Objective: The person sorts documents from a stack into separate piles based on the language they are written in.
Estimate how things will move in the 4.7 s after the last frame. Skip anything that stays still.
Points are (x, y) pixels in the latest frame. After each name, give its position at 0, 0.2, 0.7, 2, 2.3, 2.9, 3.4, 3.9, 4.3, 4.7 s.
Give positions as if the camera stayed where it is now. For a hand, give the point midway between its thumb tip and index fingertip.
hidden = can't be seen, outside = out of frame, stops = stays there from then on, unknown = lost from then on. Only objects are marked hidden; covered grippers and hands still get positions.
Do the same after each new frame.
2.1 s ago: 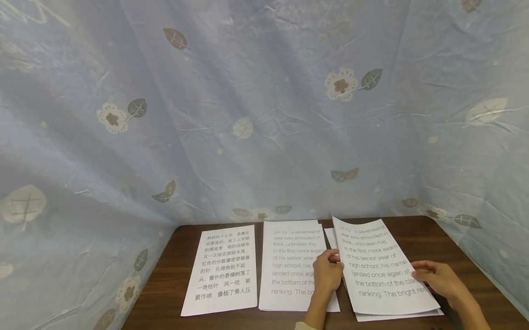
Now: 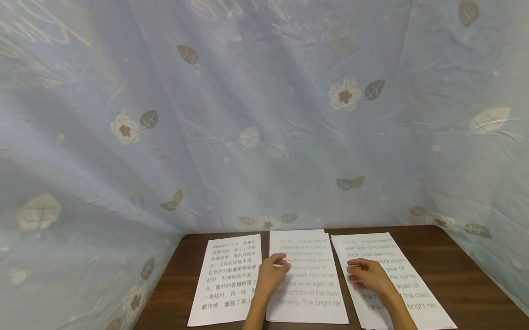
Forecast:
left hand: (287, 259) (278, 258) (267, 258) (271, 265) (271, 265) (271, 264) (271, 264) (269, 265) (267, 262) (267, 260)
right hand: (346, 265) (338, 264) (331, 262) (333, 269) (332, 269) (331, 267) (332, 267) (329, 265) (329, 263) (331, 261)

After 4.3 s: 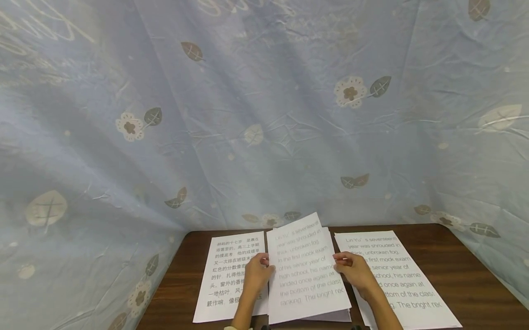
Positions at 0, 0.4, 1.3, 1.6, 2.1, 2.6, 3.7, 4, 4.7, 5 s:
white sheet with English text: (303, 269) (305, 264) (316, 269) (327, 272) (340, 272) (357, 273) (384, 275) (388, 275) stops
left hand: (271, 259) (270, 258) (280, 256) (289, 255) (302, 256) (317, 256) (341, 259) (346, 258) stops
right hand: (332, 261) (335, 259) (346, 259) (356, 260) (370, 262) (387, 264) (415, 267) (421, 268) stops

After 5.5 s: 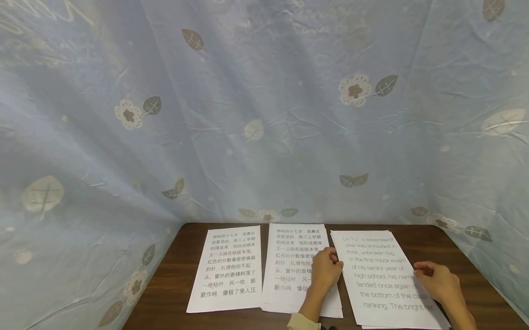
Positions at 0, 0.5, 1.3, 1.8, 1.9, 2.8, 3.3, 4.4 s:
left hand: (337, 255) (321, 255) (289, 251) (269, 249) (267, 249) (266, 256) (268, 258) (268, 254)
right hand: (414, 267) (394, 262) (357, 258) (334, 258) (331, 258) (331, 261) (330, 263) (328, 259)

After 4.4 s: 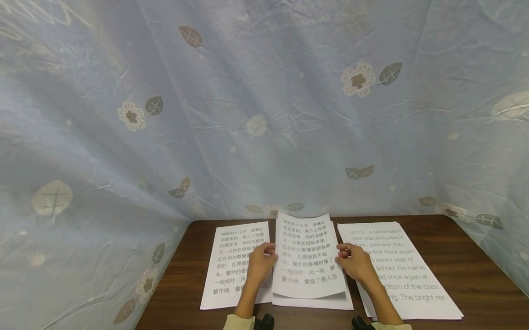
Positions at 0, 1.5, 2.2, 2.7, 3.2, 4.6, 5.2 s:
white sheet with Chinese text: (307, 255) (272, 257) (255, 260) (243, 261) (233, 262) stops
left hand: (276, 249) (241, 253) (224, 257) (213, 259) (203, 262) (203, 261) (218, 258)
right hand: (336, 253) (301, 255) (283, 258) (272, 259) (262, 261) (261, 263) (271, 262)

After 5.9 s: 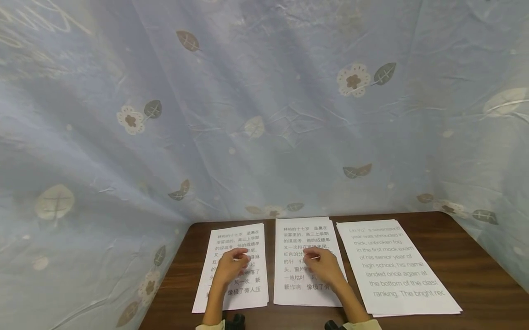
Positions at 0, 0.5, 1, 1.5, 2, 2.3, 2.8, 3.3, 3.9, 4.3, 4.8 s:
white sheet with Chinese text: (308, 258) (308, 258) (308, 258) (308, 258) (310, 257) (309, 257) (310, 258) (310, 258) (309, 258) (308, 258) (293, 259)
left hand: (248, 253) (267, 250) (276, 248) (276, 251) (277, 251) (277, 251) (278, 251) (279, 252) (279, 250) (276, 249) (263, 249)
right hand: (303, 255) (320, 252) (338, 250) (341, 253) (338, 255) (338, 254) (338, 254) (338, 254) (336, 252) (334, 250) (321, 249)

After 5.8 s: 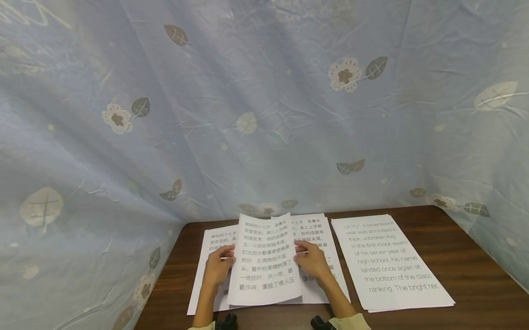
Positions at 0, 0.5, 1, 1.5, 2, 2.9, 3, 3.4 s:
white sheet with Chinese text: (264, 259) (251, 261) (237, 263) (230, 264) stops
left hand: (234, 252) (220, 255) (207, 258) (198, 261) stops
right hand: (294, 250) (279, 252) (266, 255) (259, 255) stops

